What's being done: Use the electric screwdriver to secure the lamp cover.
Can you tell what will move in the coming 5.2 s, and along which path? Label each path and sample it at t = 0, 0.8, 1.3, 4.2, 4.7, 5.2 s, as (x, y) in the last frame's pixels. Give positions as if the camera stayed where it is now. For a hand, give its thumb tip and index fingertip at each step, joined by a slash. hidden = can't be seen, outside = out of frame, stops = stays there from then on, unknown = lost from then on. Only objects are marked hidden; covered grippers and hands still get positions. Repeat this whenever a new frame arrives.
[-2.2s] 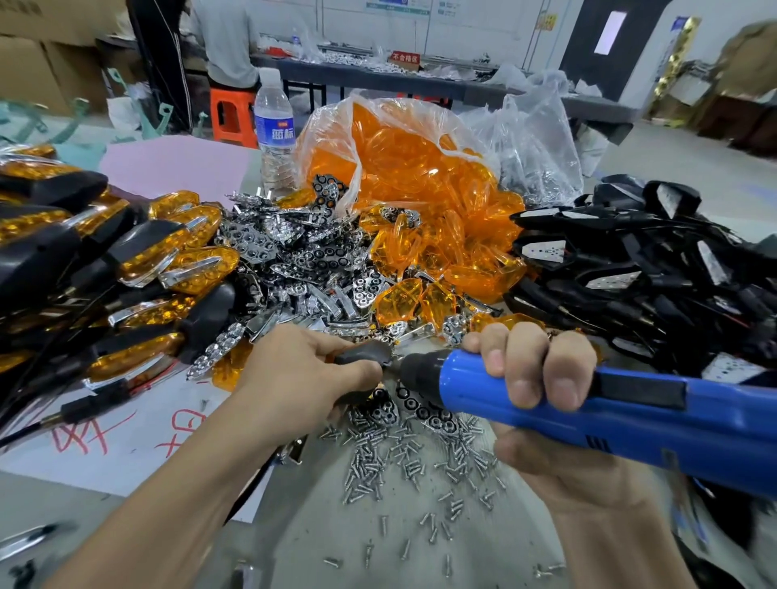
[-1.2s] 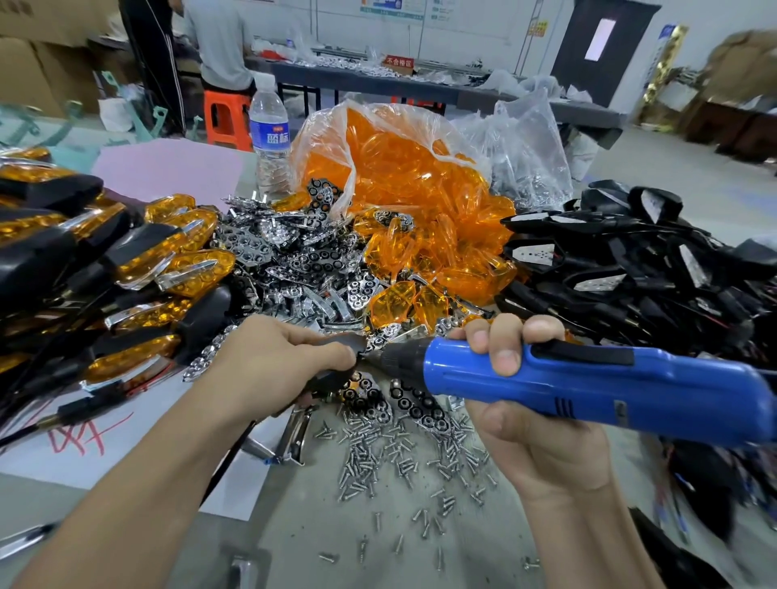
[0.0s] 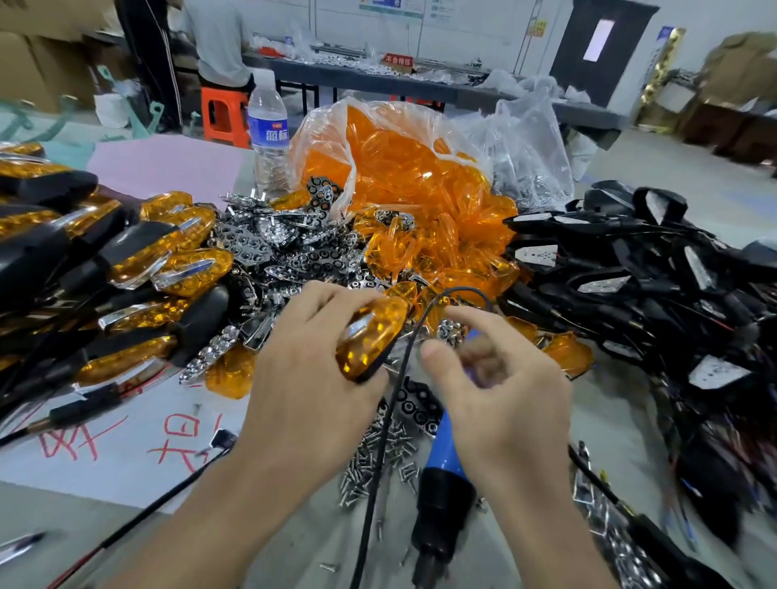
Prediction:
black turn signal with amber cover: (370, 336) (434, 345) (432, 350) (384, 323) (377, 335) (394, 341)
left hand: (374, 363)/(386, 296) (419, 386)/(410, 297) (396, 391)/(407, 318) unknown
right hand: (430, 343)/(448, 309) (443, 379)/(446, 313) (432, 375)/(448, 310) (366, 365)/(358, 343) (390, 353)/(363, 352) (370, 368)/(358, 309)

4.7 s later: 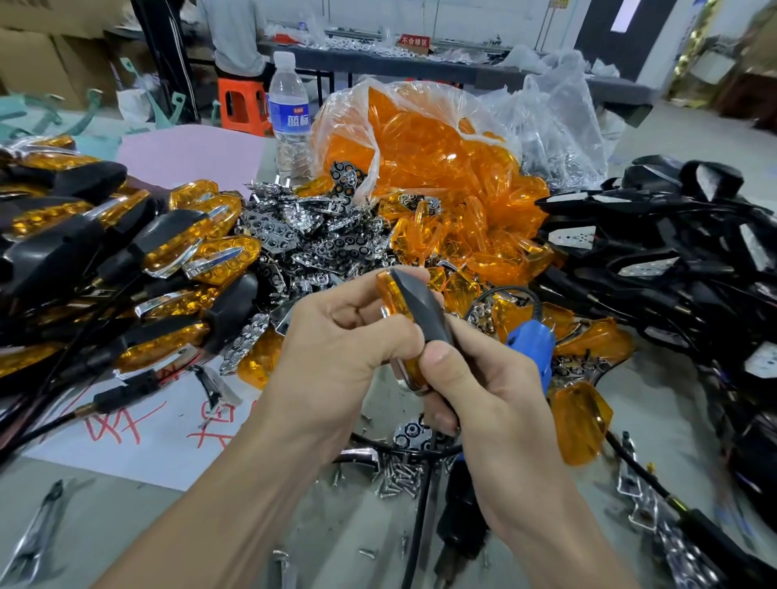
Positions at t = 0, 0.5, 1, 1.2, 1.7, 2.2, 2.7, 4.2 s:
black turn signal with amber cover: (415, 322) (433, 328) (453, 337) (450, 338) (423, 351) (419, 353) (451, 337) (440, 314)
left hand: (414, 324)/(420, 293) (418, 283)/(428, 306) (443, 313)/(456, 316) (438, 309)/(453, 312) (403, 305)/(464, 303) (407, 316)/(449, 331) (421, 330)/(431, 300) (422, 332)/(440, 266)
right hand: (432, 341)/(400, 340) (412, 356)/(397, 295) (435, 342)/(419, 353) (427, 344)/(419, 349) (388, 364)/(394, 323) (384, 355)/(369, 339) (439, 344)/(430, 315) (442, 373)/(452, 289)

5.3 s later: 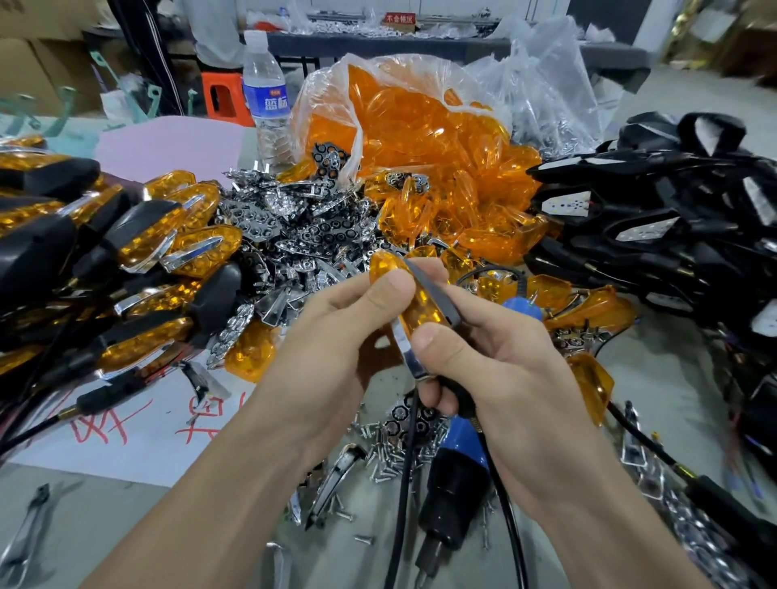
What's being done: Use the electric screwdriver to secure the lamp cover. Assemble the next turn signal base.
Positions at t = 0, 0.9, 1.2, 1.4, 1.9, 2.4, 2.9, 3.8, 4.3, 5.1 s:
black turn signal with amber cover: (419, 310) (427, 306) (412, 300) (407, 300) (426, 305) (417, 307) (392, 314) (136, 175) (100, 218) (100, 218)
left hand: (406, 278)/(437, 283) (452, 377)/(434, 223) (419, 357)/(425, 232) (416, 362)/(420, 238) (416, 295)/(439, 283) (416, 304)/(430, 288) (360, 248)/(372, 286) (254, 273)/(257, 263) (285, 281)/(307, 272) (305, 298)/(321, 262)
right hand: (415, 334)/(391, 292) (454, 296)/(408, 333) (437, 312)/(386, 314) (428, 321)/(386, 306) (402, 355)/(404, 299) (401, 359)/(399, 291) (397, 307)/(372, 311) (160, 175)/(165, 208) (337, 301)/(344, 253) (393, 293)/(370, 283)

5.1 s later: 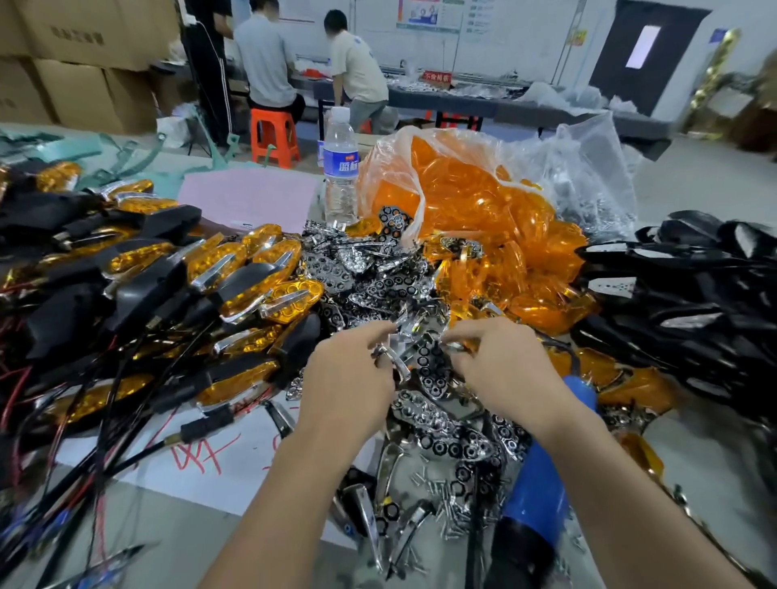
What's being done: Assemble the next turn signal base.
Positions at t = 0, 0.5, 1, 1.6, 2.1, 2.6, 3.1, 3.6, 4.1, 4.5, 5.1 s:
amber lens cover: hidden hidden (501, 331) (458, 354) (423, 353) (438, 358) (446, 360) (443, 358) (439, 360) (433, 359) (445, 357)
chrome trim strip: hidden hidden hidden hidden (484, 333) (454, 361) (466, 362) (464, 362) (462, 366) (454, 374) (458, 360)
chrome reflector piece: (401, 346) (423, 355) (408, 343) hidden hidden hidden hidden hidden hidden hidden hidden
left hand: (378, 351)/(395, 321) (438, 370)/(440, 306) (416, 358)/(409, 304) (433, 332)/(449, 346) (410, 361)/(410, 319) (427, 361)/(434, 324) (446, 363)/(441, 322) (442, 363)/(440, 312) (439, 361)/(451, 315) (448, 355)/(438, 321) (444, 355)/(434, 323)
right hand: (456, 354)/(435, 342) (447, 318)/(450, 364) (526, 345)/(511, 322) (471, 352)/(450, 330) (501, 347)/(489, 360) (479, 367)/(457, 372) (480, 351)/(472, 388) (478, 360)/(465, 386) (471, 363)/(465, 394) (460, 360)/(447, 394) (469, 379)/(459, 363)

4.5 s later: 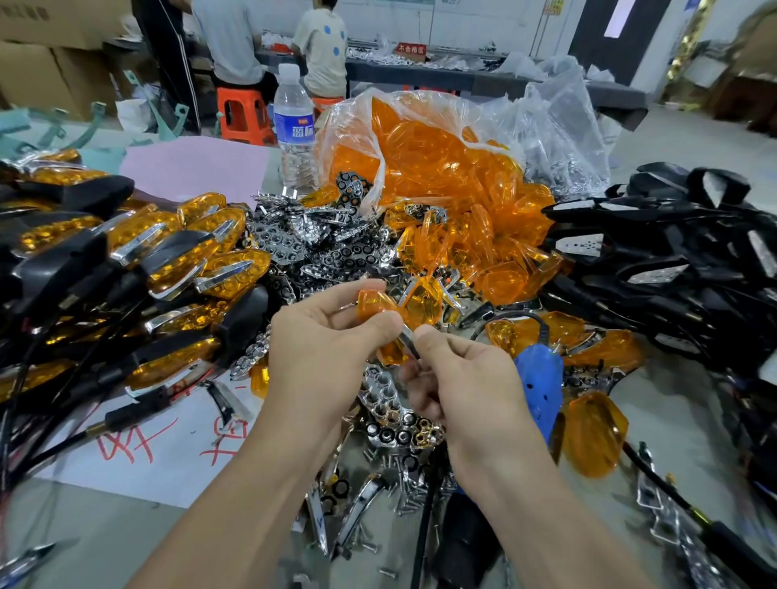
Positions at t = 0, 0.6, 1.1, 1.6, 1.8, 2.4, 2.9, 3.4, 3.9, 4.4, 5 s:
amber lens cover: (384, 325) (393, 322) (439, 368) (417, 378) (428, 372) (419, 395) stops
chrome trim strip: (408, 341) (408, 324) (432, 383) hidden hidden hidden hidden hidden hidden hidden hidden
black signal base with LED board and cable: hidden hidden hidden (614, 282) (648, 277) (410, 308) (288, 299) (290, 302) (368, 326) (372, 342) (378, 363)
chrome reflector plate with holes: hidden hidden hidden hidden hidden hidden hidden (387, 332) (427, 325) (422, 303) (381, 344)
left hand: (401, 321)/(389, 285) (390, 319)/(383, 286) (403, 319)/(390, 285) (414, 361)/(418, 351) (423, 356)/(428, 347) (407, 298)/(427, 265) (271, 264)/(302, 266) (269, 273)/(292, 279) (370, 319)/(391, 311) (389, 324)/(399, 326) (382, 313)/(404, 321)
right hand: (416, 326)/(399, 362) (417, 342)/(411, 329) (452, 376)/(454, 377) (604, 299)/(601, 266) (654, 288)/(641, 260) (403, 312)/(398, 316) (419, 296)/(410, 314) (392, 354)/(385, 318) (436, 323)/(421, 316) (435, 281)/(432, 285) (389, 341)/(393, 327)

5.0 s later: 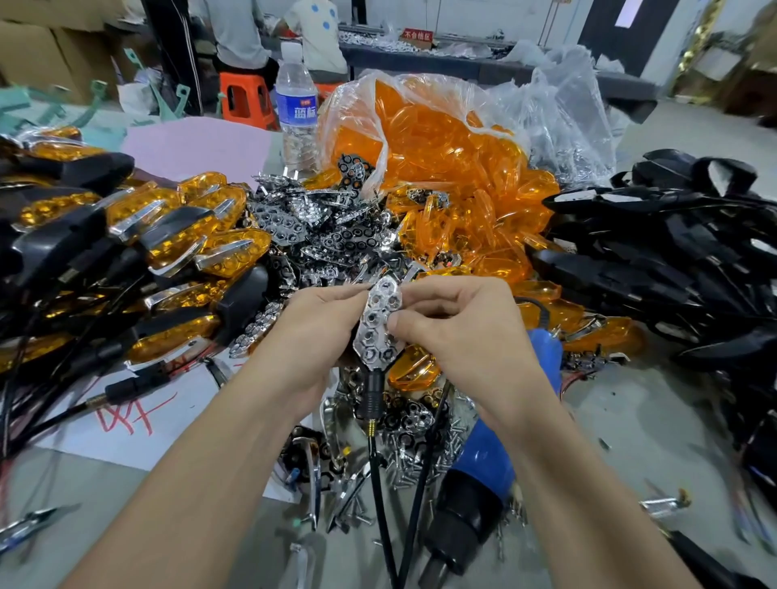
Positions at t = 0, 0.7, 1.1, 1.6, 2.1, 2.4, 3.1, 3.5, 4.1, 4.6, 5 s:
black signal base with LED board and cable: (375, 342) (384, 338) (387, 323) (377, 323) (315, 273) (328, 252) (353, 283) (383, 320) (381, 326) (380, 335) (382, 329)
chrome reflector plate with holes: (378, 323) (383, 321) (380, 304) (371, 303) (306, 262) (317, 240) (345, 270) (374, 303) (373, 311) (373, 324) (375, 315)
left hand: (380, 293)/(402, 301) (376, 308)/(396, 287) (370, 298)/(388, 261) (357, 282)/(369, 260) (286, 250)/(279, 229) (328, 263)/(305, 184) (354, 277)/(340, 215) (360, 264)/(386, 270) (357, 258)/(384, 278) (366, 260)/(382, 280) (358, 270)/(387, 285)
right hand: (386, 320)/(390, 305) (388, 306)/(401, 312) (375, 305)/(390, 288) (365, 332)/(377, 300) (387, 330)/(391, 363) (398, 317)/(404, 346) (391, 304)/(390, 288) (376, 308)/(364, 317) (372, 306)/(366, 324) (371, 298)/(365, 321) (381, 290)/(378, 339)

